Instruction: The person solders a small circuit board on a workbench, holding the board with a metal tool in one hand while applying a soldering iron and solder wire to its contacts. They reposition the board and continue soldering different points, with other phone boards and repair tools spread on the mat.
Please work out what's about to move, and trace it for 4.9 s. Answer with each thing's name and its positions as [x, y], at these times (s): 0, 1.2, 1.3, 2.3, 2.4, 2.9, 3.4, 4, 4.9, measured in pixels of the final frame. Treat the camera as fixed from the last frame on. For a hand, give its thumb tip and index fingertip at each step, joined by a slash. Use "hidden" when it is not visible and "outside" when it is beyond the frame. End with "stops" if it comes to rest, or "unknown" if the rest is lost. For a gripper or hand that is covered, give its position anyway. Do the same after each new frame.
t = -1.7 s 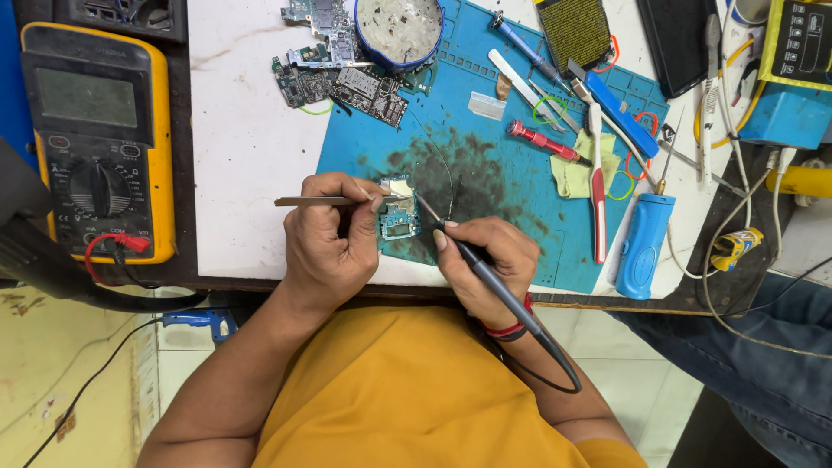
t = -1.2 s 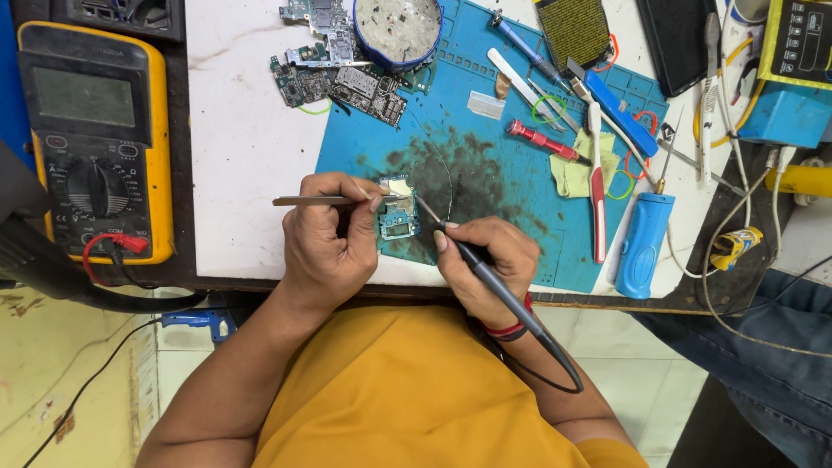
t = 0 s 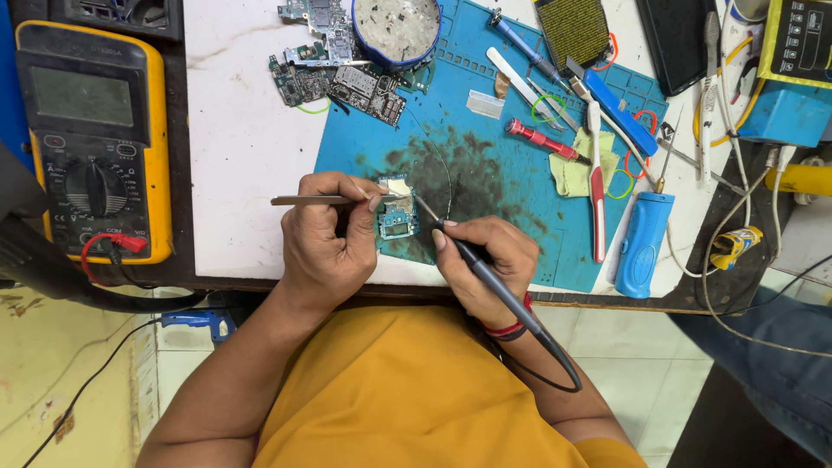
metal tweezers: [335, 199] [340, 202] [341, 201] [338, 202] [337, 201] [339, 202] [339, 202] [287, 204] [340, 190]
gray corded soldering iron: [491, 279] [500, 289] [500, 289] [500, 290] [499, 289] [501, 289] [503, 291] [433, 240] [496, 286]
left hand: [376, 195]/[355, 188] [380, 198]/[361, 191] [380, 199]/[359, 192] [379, 199]/[359, 192] [379, 199]/[359, 192] [379, 198]/[359, 192] [378, 199]/[360, 193] [320, 194]/[293, 192] [376, 190]/[359, 183]
right hand: [440, 236]/[450, 229] [448, 239]/[459, 239] [447, 239]/[458, 239] [446, 244]/[458, 243] [447, 243]/[458, 244] [448, 243]/[459, 243] [451, 241]/[461, 242] [406, 249]/[410, 179] [455, 244]/[463, 238]

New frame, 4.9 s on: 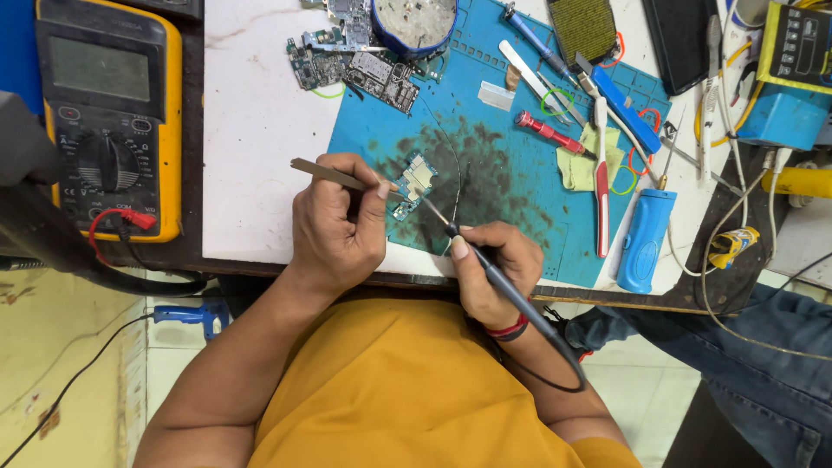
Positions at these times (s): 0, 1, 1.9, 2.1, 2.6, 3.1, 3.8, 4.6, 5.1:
metal tweezers: [347, 181] [345, 181] [346, 180] [346, 182] [346, 182] [345, 181] [306, 228] [351, 239] [352, 238]
gray corded soldering iron: [499, 281] [495, 287] [488, 271] [494, 292] [492, 296] [489, 296] [487, 272] [493, 291] [493, 292]
left hand: [382, 181]/[366, 173] [382, 182]/[364, 174] [383, 181]/[365, 173] [382, 181]/[364, 173] [382, 182]/[365, 174] [384, 181]/[364, 175] [352, 213]/[327, 205] [390, 222]/[377, 219] [392, 223]/[378, 219]
right hand: [459, 238]/[467, 233] [451, 240]/[458, 239] [450, 244]/[462, 233] [450, 249]/[458, 243] [445, 248]/[456, 248] [443, 247]/[453, 246] [446, 247]/[464, 228] [450, 249]/[459, 243] [450, 250]/[460, 245]

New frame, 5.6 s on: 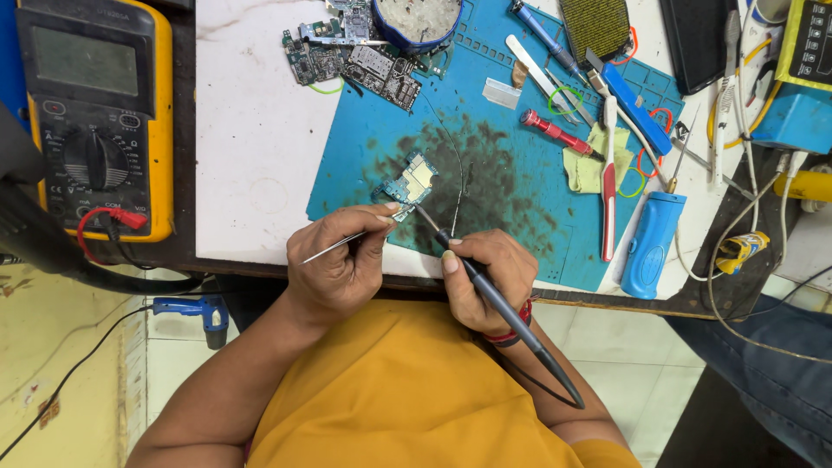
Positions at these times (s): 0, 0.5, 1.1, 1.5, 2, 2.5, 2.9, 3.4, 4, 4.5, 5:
metal tweezers: [351, 237] [349, 236] [349, 235] [349, 235] [349, 235] [346, 229] [298, 210] [296, 196] [327, 180] [337, 180] [341, 189]
gray corded soldering iron: [493, 295] [492, 296] [490, 297] [488, 296] [488, 297] [490, 279] [434, 221] [473, 214] [560, 234] [508, 271] [489, 286]
left hand: [392, 223]/[378, 219] [390, 221]/[373, 218] [391, 220]/[374, 217] [389, 220]/[372, 217] [389, 219]/[372, 215] [387, 217]/[368, 211] [328, 205]/[300, 195] [334, 190]/[311, 178] [370, 179]/[355, 165] [378, 176]/[361, 166] [381, 185]/[362, 176]
right hand: [450, 249]/[460, 246] [449, 249]/[458, 246] [448, 250]/[457, 247] [447, 248]/[456, 246] [448, 251]/[457, 248] [456, 240]/[465, 229] [414, 220]/[417, 164] [440, 192]/[472, 149] [521, 167]/[533, 165] [466, 223]/[478, 213] [443, 235]/[455, 234]

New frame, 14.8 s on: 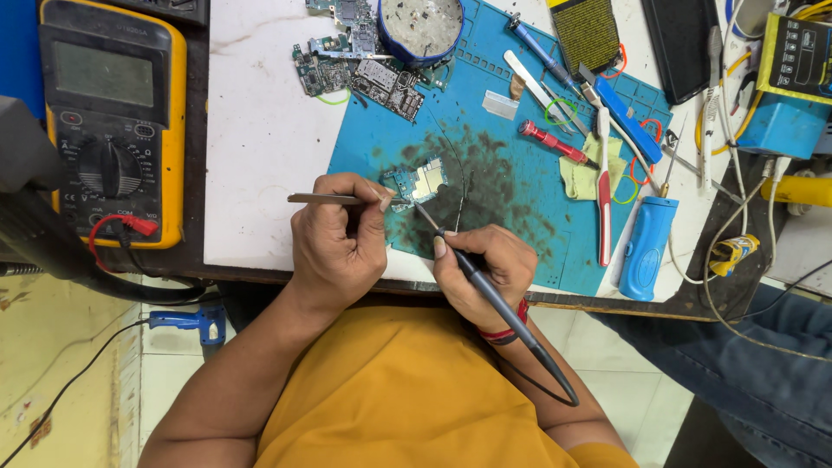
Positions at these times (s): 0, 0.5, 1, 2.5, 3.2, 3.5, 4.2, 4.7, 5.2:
metal tweezers: [347, 199] [347, 200] [346, 199] [347, 24] [303, 87] [327, 189] [349, 204] stops
left hand: [386, 196]/[368, 189] [385, 196]/[369, 189] [386, 196]/[368, 189] [385, 19]/[380, 17] [356, 90]/[334, 79] [369, 187]/[352, 178] [387, 199]/[374, 194] stops
right hand: [442, 241]/[452, 240] [442, 243]/[453, 243] [441, 240]/[451, 239] [439, 227]/[448, 226] [446, 228]/[455, 223] [450, 230]/[459, 227] [448, 234]/[456, 234] stops

